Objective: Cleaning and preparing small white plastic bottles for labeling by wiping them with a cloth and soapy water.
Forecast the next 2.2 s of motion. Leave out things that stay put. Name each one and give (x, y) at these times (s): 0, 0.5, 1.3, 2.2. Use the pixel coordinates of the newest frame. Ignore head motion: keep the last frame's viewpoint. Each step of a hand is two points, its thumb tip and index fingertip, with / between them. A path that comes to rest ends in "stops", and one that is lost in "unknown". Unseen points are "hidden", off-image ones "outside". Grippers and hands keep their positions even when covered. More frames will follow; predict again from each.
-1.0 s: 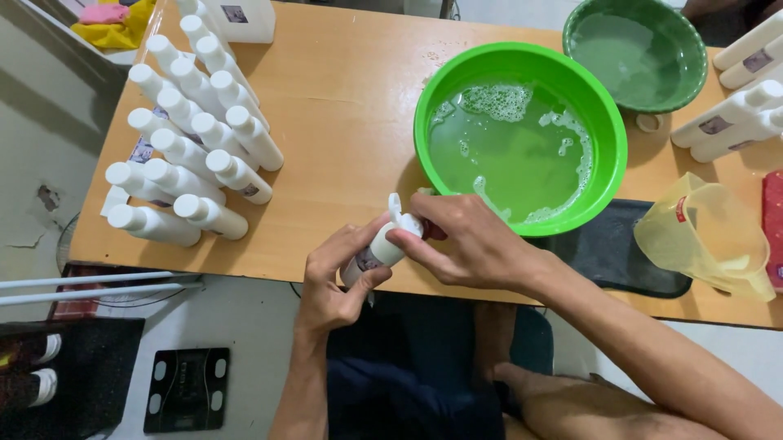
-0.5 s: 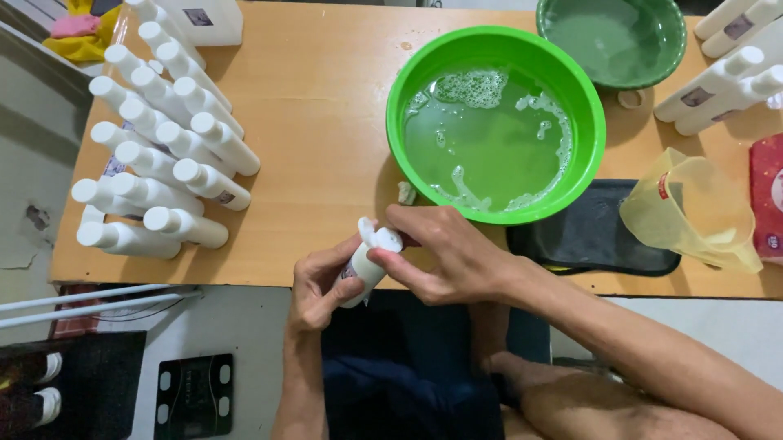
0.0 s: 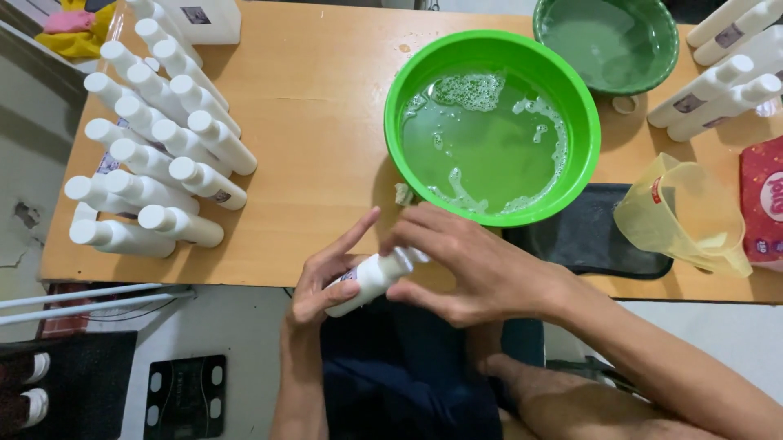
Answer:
small white plastic bottle: (360, 284) (369, 308) (395, 291) (393, 270)
white flip-top bottle cap: (405, 258) (418, 290) (445, 285) (459, 266)
left hand: (360, 284)/(373, 208) (377, 294)/(424, 242) (395, 282)/(447, 225) (392, 301)/(394, 202)
right hand: (388, 295)/(388, 262) (431, 302)/(384, 298) (462, 264)/(437, 274) (472, 259)/(472, 258)

